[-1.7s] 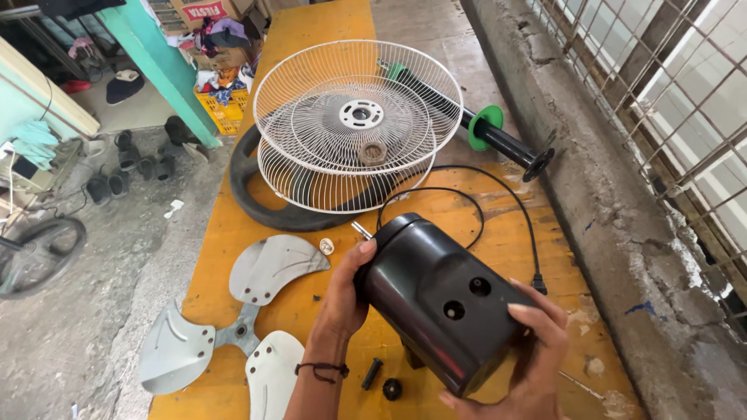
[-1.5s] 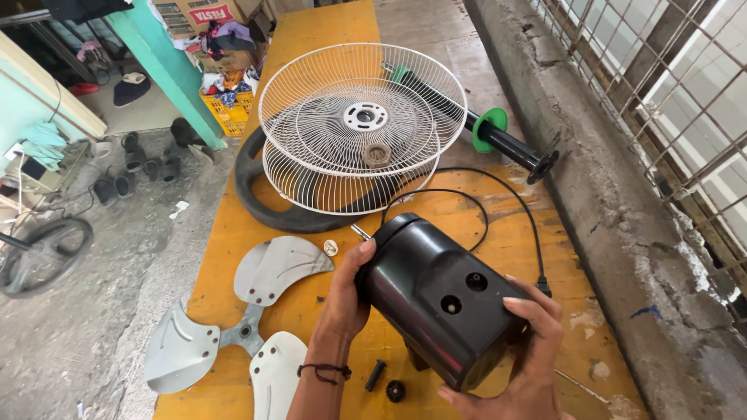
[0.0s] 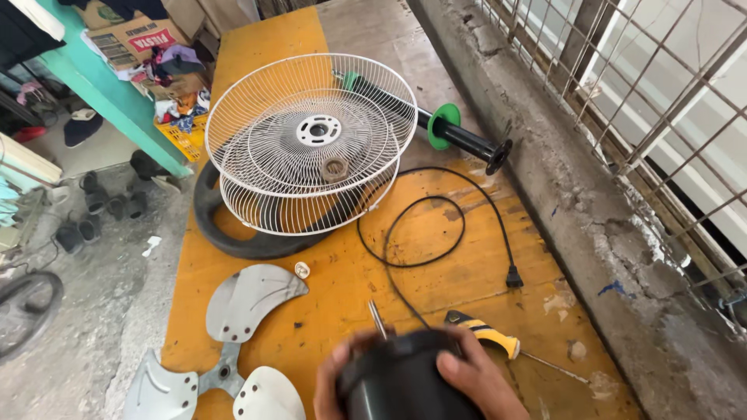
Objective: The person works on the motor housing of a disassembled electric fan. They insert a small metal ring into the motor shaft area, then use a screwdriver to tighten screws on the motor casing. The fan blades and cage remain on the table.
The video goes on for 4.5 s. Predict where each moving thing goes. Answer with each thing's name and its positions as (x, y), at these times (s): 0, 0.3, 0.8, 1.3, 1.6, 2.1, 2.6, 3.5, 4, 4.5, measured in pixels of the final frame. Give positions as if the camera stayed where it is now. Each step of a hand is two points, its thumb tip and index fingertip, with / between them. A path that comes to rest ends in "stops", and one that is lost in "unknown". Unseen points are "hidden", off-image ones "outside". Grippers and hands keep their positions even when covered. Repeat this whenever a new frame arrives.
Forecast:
black fan motor housing: (406, 380) (410, 387) (362, 319) (362, 305) (371, 308) (371, 298) (371, 295) (362, 303) (364, 301) (359, 289)
left hand: (332, 346)/(377, 330) (339, 362)/(367, 354) (333, 276)/(359, 280) (326, 276)/(355, 283) (326, 275)/(333, 271) (399, 352)/(366, 293) (395, 346)/(364, 289) (380, 356)/(344, 304) (380, 350)/(352, 296) (376, 324)/(337, 270)
right hand: (442, 350)/(433, 327) (454, 360)/(441, 348) (397, 257)/(388, 267) (388, 252)/(379, 253) (399, 250)/(389, 255) (393, 248)/(386, 257) (392, 246)/(389, 257) (396, 264)/(387, 264) (397, 263)/(390, 263) (405, 266)/(394, 262)

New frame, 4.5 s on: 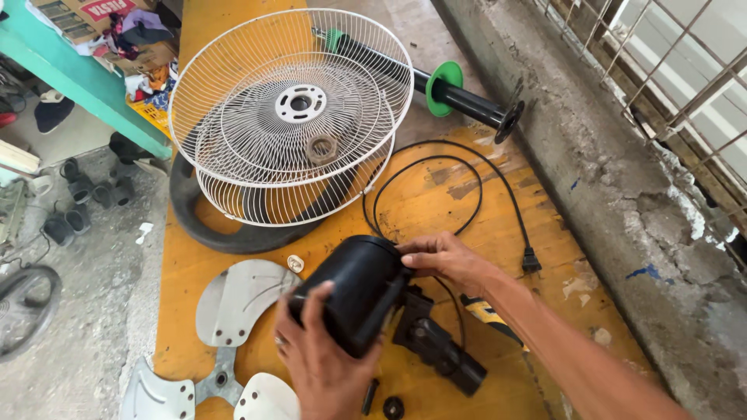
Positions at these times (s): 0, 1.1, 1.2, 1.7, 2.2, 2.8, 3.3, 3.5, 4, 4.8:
black fan motor housing: (355, 293) (357, 274) (360, 275) (400, 271) (397, 267) (414, 268) (403, 269) (405, 275) (419, 276) (485, 336)
left hand: (376, 335)/(324, 282) (366, 324)/(325, 252) (371, 326)/(349, 252) (442, 308)/(444, 239) (390, 255)/(331, 210) (402, 254)/(383, 232) (375, 247)/(367, 227) (378, 269)/(355, 229) (384, 284)/(379, 263) (434, 363)/(391, 300)
right hand: (407, 259)/(395, 254) (397, 240)/(400, 251) (398, 240)/(396, 249) (418, 221)/(388, 236) (425, 216)/(405, 231) (423, 213)/(407, 230) (401, 206)/(389, 221) (399, 212)/(391, 225) (428, 243)/(411, 232) (522, 291)/(479, 240)

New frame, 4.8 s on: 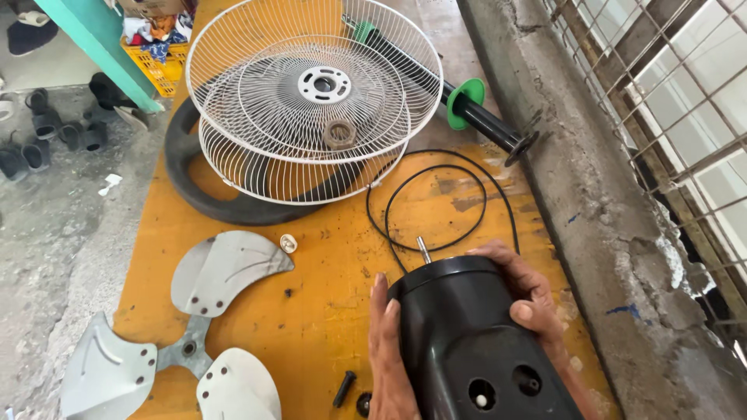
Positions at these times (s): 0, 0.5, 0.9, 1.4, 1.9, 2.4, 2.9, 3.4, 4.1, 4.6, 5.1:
black fan motor housing: (479, 348) (469, 362) (423, 299) (368, 277) (368, 276) (371, 271) (374, 268) (374, 270) (373, 278) stops
yellow and black screwdriver: (465, 333) (465, 333) (465, 333) (465, 333) (465, 333) (532, 295) (477, 300) (479, 312) hidden hidden hidden
left hand: (429, 370)/(389, 301) (448, 413)/(397, 307) (419, 335)/(358, 244) (333, 275)/(313, 239) (341, 270)/(321, 233) (336, 267)/(319, 234) (340, 266)/(321, 233) (340, 267)/(323, 234) (339, 273)/(323, 236) (342, 275)/(325, 238) (349, 272)/(330, 236)
right hand: (519, 308)/(476, 254) (506, 310)/(463, 260) (428, 223)/(407, 225) (361, 215)/(356, 226) (441, 242)/(445, 245) (526, 315)/(533, 291) (475, 317)/(488, 303) (527, 348)/(530, 341) (399, 303)/(398, 290) (381, 295)/(384, 284) (393, 297)/(398, 286)

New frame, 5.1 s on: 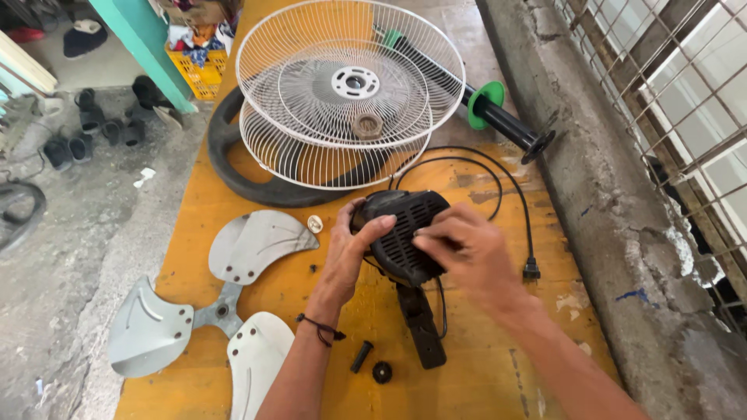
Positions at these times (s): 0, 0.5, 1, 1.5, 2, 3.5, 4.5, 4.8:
yellow and black screwdriver: hidden (485, 267) (566, 254) (540, 251) (517, 261) (494, 278) (496, 244) (492, 247)
small metal screw: (413, 237) (417, 231) (417, 231) (417, 231) (420, 231) (423, 233) (429, 226) (430, 229)
right hand: (423, 245)/(428, 236) (472, 278)/(490, 266) (559, 267)/(635, 219) (533, 271)/(586, 224) (495, 283)/(556, 232) (514, 317)/(565, 279) (574, 282)/(515, 235) (533, 285)/(534, 248)

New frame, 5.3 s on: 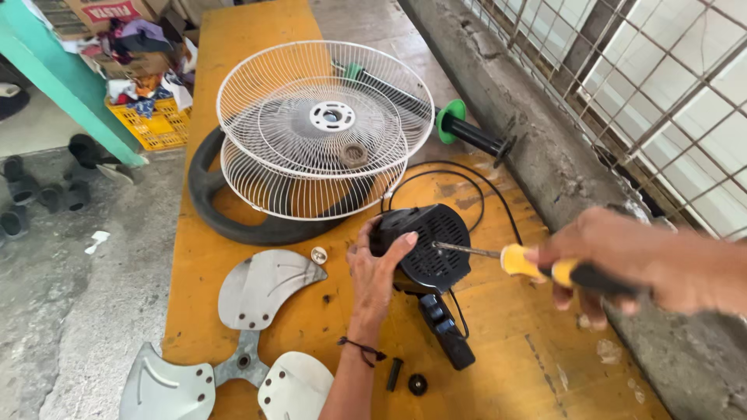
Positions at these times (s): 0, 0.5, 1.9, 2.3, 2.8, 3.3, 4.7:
yellow and black screwdriver: (531, 264) (527, 248) (525, 249) (521, 243) (515, 232) (537, 246) (541, 232)
small metal screw: (435, 244) (449, 237) (448, 242) (449, 242) (448, 243) (445, 242) (450, 238)
left hand: (410, 240)/(379, 221) (426, 230)/(386, 214) stops
right hand: (557, 283)/(558, 255) (575, 280)/(563, 236) (574, 269)/(558, 234) (564, 253)/(557, 232) (564, 239)/(543, 206) (548, 261)/(552, 239) (550, 233)/(566, 229)

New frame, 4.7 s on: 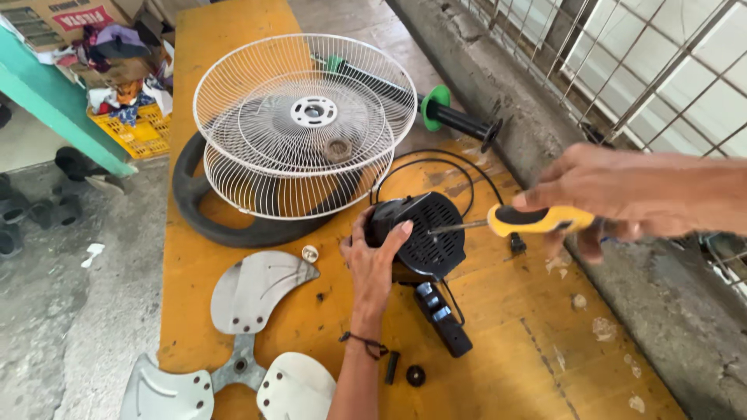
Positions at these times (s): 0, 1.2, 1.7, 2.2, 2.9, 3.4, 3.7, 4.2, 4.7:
yellow and black screwdriver: (521, 219) (500, 226) (506, 227) (504, 224) (500, 230) (511, 222) (489, 216) (499, 226) (507, 228)
right hand: (528, 220)/(545, 214) (545, 241)/(523, 198) (529, 255)/(523, 206) (548, 255)/(523, 198) (543, 243)/(531, 210) (525, 230)/(542, 224) (547, 225)/(533, 204) (562, 230)/(543, 202) (570, 238)/(523, 194)

